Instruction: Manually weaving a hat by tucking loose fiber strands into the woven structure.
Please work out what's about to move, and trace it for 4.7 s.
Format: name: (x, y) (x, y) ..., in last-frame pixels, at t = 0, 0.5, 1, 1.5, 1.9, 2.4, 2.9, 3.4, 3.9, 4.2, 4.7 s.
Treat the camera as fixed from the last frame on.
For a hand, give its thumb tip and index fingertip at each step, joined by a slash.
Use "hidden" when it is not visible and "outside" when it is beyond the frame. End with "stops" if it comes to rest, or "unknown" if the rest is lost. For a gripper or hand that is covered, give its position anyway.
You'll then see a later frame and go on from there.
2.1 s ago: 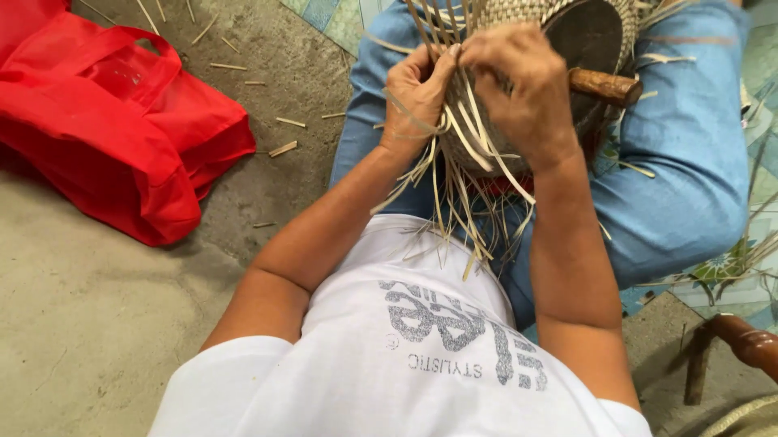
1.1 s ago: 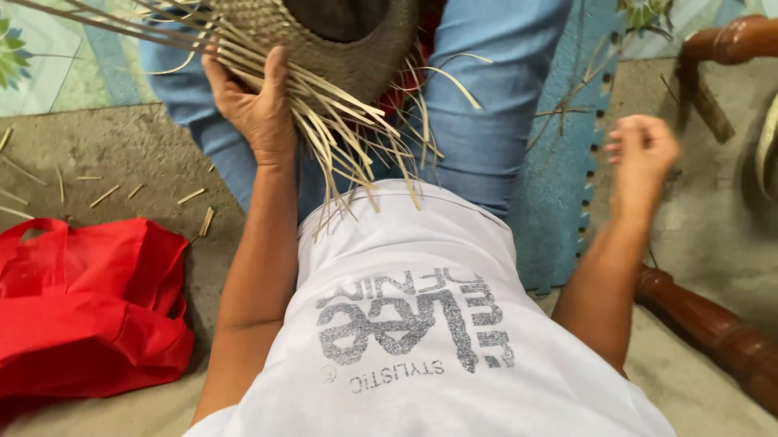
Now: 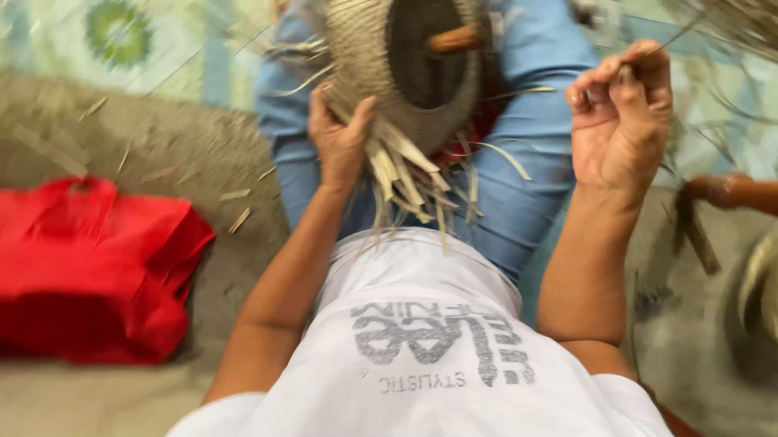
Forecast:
woven straw hat on wooden mold: (401, 61) (354, 87) (346, 98) (336, 69) (324, 107) (368, 87) (356, 84) (349, 90) (356, 85) stops
long thin fiber strand: (675, 39) (344, 57) (331, 52) (359, 62) (296, 78) (301, 86) (296, 83) (315, 57) (312, 59) stops
left hand: (372, 103)/(342, 81) (317, 100)/(305, 85) (204, 174)/(207, 161) (286, 139)/(283, 139) (266, 124)/(268, 126) (246, 177)/(245, 176) (238, 200)/(238, 191) (283, 110)/(281, 100) (289, 101)/(290, 102) (292, 100)/(290, 94) (286, 100)/(290, 95)
right hand: (622, 71)/(637, 58) (320, 44)/(326, 33) (340, 44)/(346, 39) (309, 97)/(309, 90) unknown

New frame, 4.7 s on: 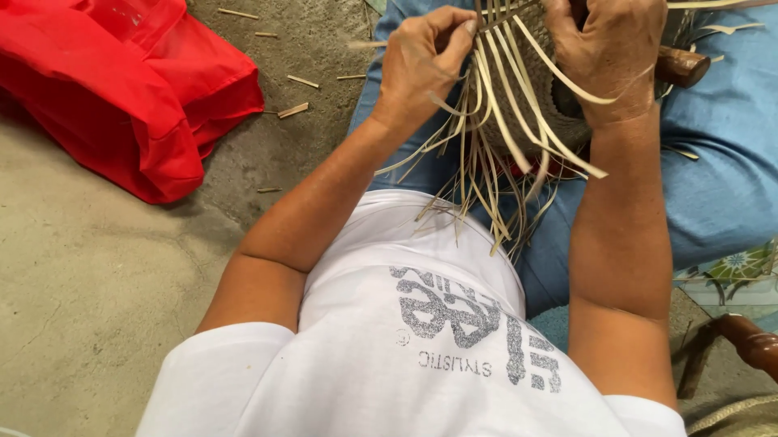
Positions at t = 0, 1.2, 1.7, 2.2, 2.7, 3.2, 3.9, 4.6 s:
woven straw hat on wooden mold: (547, 61) (595, 28) (603, 34) (598, 41) (596, 46) (598, 46) (594, 52) (600, 55)
left hand: (473, 33)/(479, 30) (478, 60)/(487, 51) (485, 52)/(490, 53) (487, 53)/(490, 57) (494, 58)/(496, 49) (495, 46)/(493, 58) (496, 55)/(500, 58) (518, 48)/(517, 45)
right hand: outside/(577, 16) (478, 68)/(481, 51) (491, 16)/(493, 13) (494, 84)/(488, 76) (495, 40)/outside (504, 81)/(499, 66) (548, 130)/(533, 104) outside

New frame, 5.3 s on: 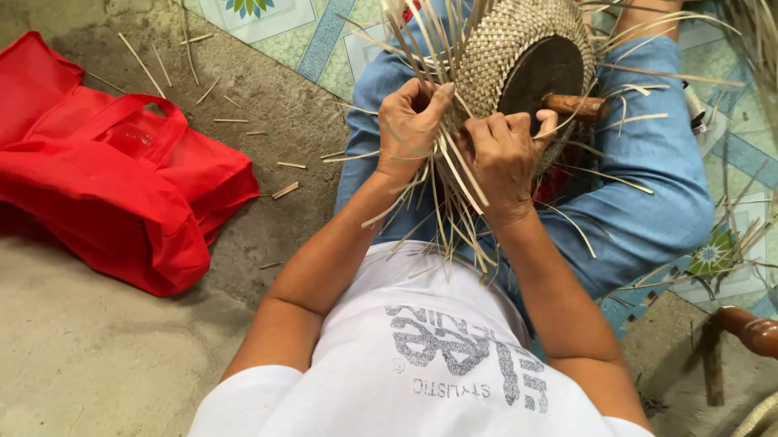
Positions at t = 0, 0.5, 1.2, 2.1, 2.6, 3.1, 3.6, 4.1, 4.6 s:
woven straw hat on wooden mold: (523, 83) (523, 88) (527, 91) (535, 91) (540, 90) (536, 92) (536, 93) (531, 93) (528, 93)
left hand: (447, 88)/(443, 104) (448, 87)/(446, 99) (451, 94)/(455, 110) (463, 98)/(450, 94) (445, 101)/(436, 94) (399, 138)/(405, 129) (432, 105)/(433, 109) (420, 109)/(432, 101) (430, 108)/(436, 101)
right hand: (462, 129)/(467, 122) (503, 218)/(501, 210) (511, 140)/(507, 104) (460, 98)/(458, 88) (411, 128)/(414, 126) (493, 103)/(490, 77) (465, 127)/(457, 97) (427, 96)/(431, 87) (431, 93)/(431, 85)

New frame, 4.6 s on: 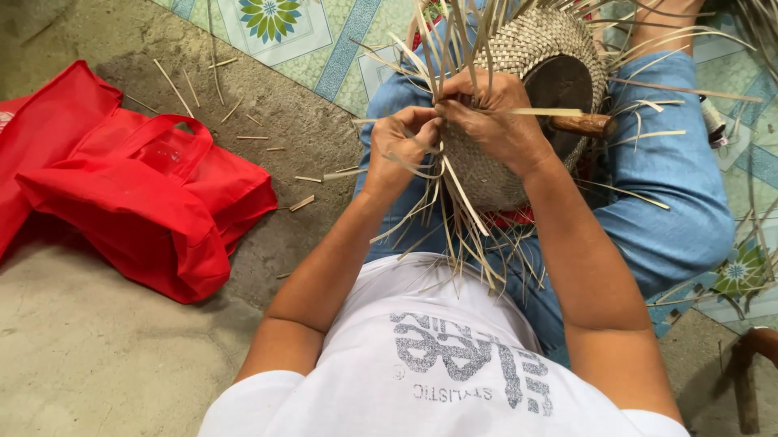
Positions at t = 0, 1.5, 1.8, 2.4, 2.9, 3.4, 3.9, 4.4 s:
woven straw hat on wooden mold: (529, 107) (541, 107) (541, 106) (544, 108) (544, 107) (541, 108) (539, 108) (528, 105)
left hand: (437, 124)/(443, 117) (450, 119)/(451, 106) (454, 108)/(453, 112) (454, 113)/(458, 109) (453, 110)/(454, 106) (456, 113)/(456, 118) (458, 109)/(458, 118) (456, 110)/(452, 101)
right hand: (436, 110)/(435, 103) (456, 97)/(451, 83) (464, 132)/(452, 130) (455, 92)/(446, 76) (467, 128)/(467, 120) (444, 59)/(443, 64) (467, 137)/(466, 133) (505, 211)/(493, 208)

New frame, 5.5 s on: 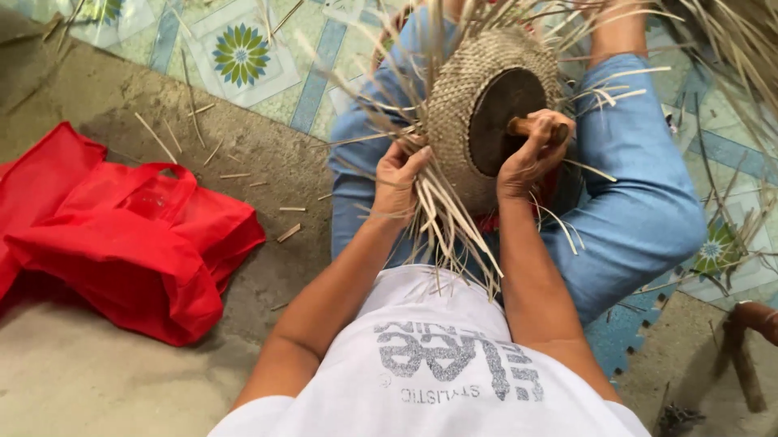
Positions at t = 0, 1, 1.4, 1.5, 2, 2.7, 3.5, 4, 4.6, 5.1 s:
woven straw hat on wooden mold: (490, 119) (467, 103) (471, 105) (473, 101) (466, 104) (476, 101) (477, 107) stops
left hand: (428, 151)/(421, 144) (416, 138)/(402, 129) (423, 145)/(397, 117) (425, 145)/(394, 108) (422, 134)/(389, 95) (394, 138)/(391, 129) (416, 143)/(408, 129) (409, 124)/(406, 119) (397, 140)/(400, 141) (391, 147)/(400, 140)
right hand: (546, 117)/(536, 121) (403, 131)/(395, 123) (413, 133)/(405, 127) (411, 133)/(406, 127) (385, 125)/(392, 131) (439, 127)/(432, 120) (406, 142)/(397, 128) (407, 131)/(399, 125) (438, 145)/(415, 133) (393, 133)/(394, 130)

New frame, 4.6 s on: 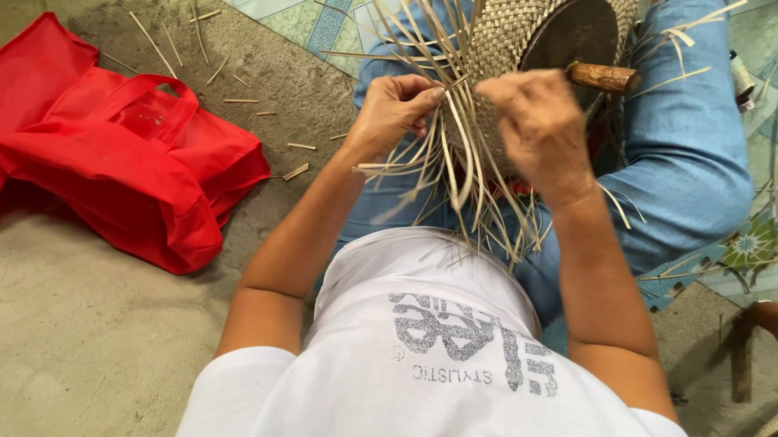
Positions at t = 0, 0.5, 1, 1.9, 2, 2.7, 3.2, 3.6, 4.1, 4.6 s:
left hand: (440, 94)/(442, 95) (432, 101)/(445, 94) (442, 104)/(445, 94) (444, 102)/(452, 98) (446, 104)/(445, 94) (449, 102)/(456, 96) (453, 93)/(458, 94) (454, 103)/(454, 91) (454, 94)/(455, 90) (461, 93)/(461, 86)
right hand: (493, 107)/(473, 89) (441, 85)/(444, 81) (440, 87)/(439, 72) (427, 66)/(431, 67) (423, 69)/(422, 63) (445, 68)/(443, 80) (471, 110)/(464, 103) (442, 66)/(437, 57) (470, 103)/(463, 95) (450, 49)/(456, 47)

